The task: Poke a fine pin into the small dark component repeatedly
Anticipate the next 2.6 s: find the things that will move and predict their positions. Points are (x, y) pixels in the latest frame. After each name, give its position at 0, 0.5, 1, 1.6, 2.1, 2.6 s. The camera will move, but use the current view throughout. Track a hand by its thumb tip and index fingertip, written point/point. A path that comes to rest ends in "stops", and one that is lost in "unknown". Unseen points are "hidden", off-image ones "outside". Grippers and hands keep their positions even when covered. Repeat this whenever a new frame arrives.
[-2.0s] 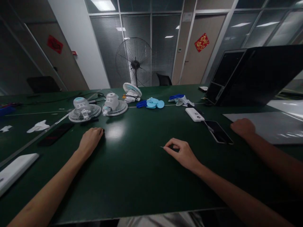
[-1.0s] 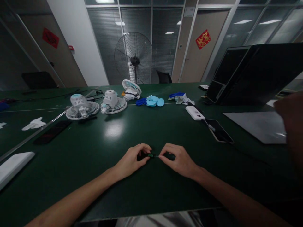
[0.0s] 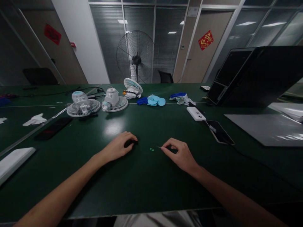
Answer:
small black plastic component: (134, 143) (105, 127) stops
left hand: (133, 145)/(137, 141) (107, 126)/(109, 122) (151, 153)/(155, 148) (105, 121)/(105, 121) (101, 124)/(100, 124) (103, 125)/(101, 124)

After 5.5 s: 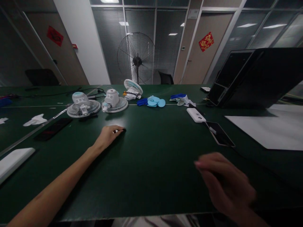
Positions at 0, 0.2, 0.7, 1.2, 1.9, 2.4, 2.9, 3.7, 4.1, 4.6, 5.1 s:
fine metal pin tool with dark handle: hidden (173, 152) (168, 157) (166, 159) (166, 159) (166, 160) (165, 161) (165, 160) (164, 160) (163, 160) (166, 161)
small black plastic component: (123, 131) (145, 146) (151, 157) stops
left hand: (122, 132)/(125, 130) (143, 148)/(147, 145) (152, 161)/(155, 155) (156, 162)/(156, 160) stops

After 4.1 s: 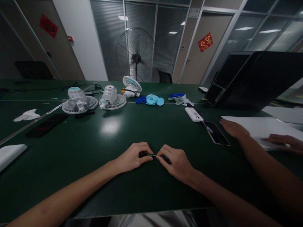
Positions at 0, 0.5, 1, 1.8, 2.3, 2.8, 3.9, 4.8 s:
small black plastic component: (149, 155) (149, 155) (149, 155) (150, 155) (150, 156) (152, 155) (95, 121) (94, 120)
left hand: (153, 159)/(154, 158) (154, 160)/(155, 158) (154, 159)/(155, 157) (154, 159)/(155, 158) (153, 160)/(151, 157) (153, 158)/(151, 157) (96, 120)/(92, 119) (94, 118)/(90, 116)

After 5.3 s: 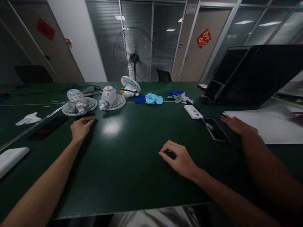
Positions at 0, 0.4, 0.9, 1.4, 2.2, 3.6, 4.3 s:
fine metal pin tool with dark handle: (166, 153) (165, 153) (160, 125) (159, 127) (158, 137) (157, 133) (161, 131)
small black plastic component: (95, 121) (96, 120) (97, 119) (132, 127) (147, 137) (148, 138) (108, 121)
left hand: (95, 121)/(92, 120) (96, 119)/(92, 120) (98, 121)/(95, 121) (129, 130)/(132, 129) (147, 139)/(149, 137) (148, 140)/(149, 139) (109, 123)/(108, 121)
right hand: (161, 153)/(161, 154) (160, 153)/(160, 155) (154, 124)/(154, 125) (155, 126)/(155, 128) (155, 137)/(154, 138) (152, 134)/(151, 135) (156, 131)/(156, 133)

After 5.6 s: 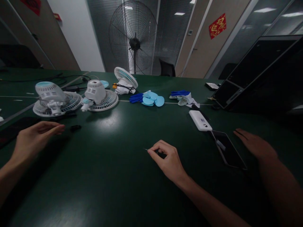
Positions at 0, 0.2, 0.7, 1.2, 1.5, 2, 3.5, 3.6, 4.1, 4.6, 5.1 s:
fine metal pin tool with dark handle: (156, 152) (156, 151) (156, 152) (156, 152) (156, 153) (158, 154) (160, 151) (162, 150) (158, 164) (157, 162) (161, 157)
small black plastic component: (76, 128) (76, 128) (78, 127) (80, 126) (80, 126) (82, 129) hidden (82, 128) (140, 158) (141, 161) (142, 161)
left hand: (65, 128)/(61, 126) (65, 127)/(62, 124) (76, 130)/(73, 126) unknown
right hand: (150, 151)/(150, 154) (150, 150)/(150, 153) (150, 151)/(150, 154) (150, 151)/(150, 154) (150, 151)/(150, 154) (152, 152)/(152, 156) (153, 150)/(153, 154) (155, 149)/(155, 153) (153, 164)/(153, 167) (154, 162)/(152, 165) (154, 156)/(154, 160)

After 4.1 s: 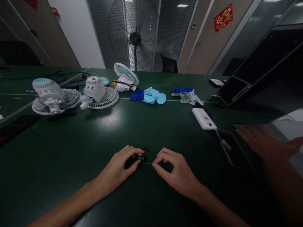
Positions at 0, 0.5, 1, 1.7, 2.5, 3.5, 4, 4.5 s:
fine metal pin tool with dark handle: (160, 165) (159, 163) (163, 158) stops
small black plastic component: (141, 158) (142, 161) (143, 161) (81, 123) (78, 123) stops
left hand: (141, 162)/(147, 155) (139, 164)/(146, 152) (140, 165)/(146, 154) (80, 126)/(79, 121) (73, 123)/(73, 119) (61, 123)/(60, 118) (63, 122)/(60, 119) (71, 123)/(68, 120)
right hand: (155, 165)/(155, 169) (155, 162)/(154, 166) (156, 156)/(156, 161) stops

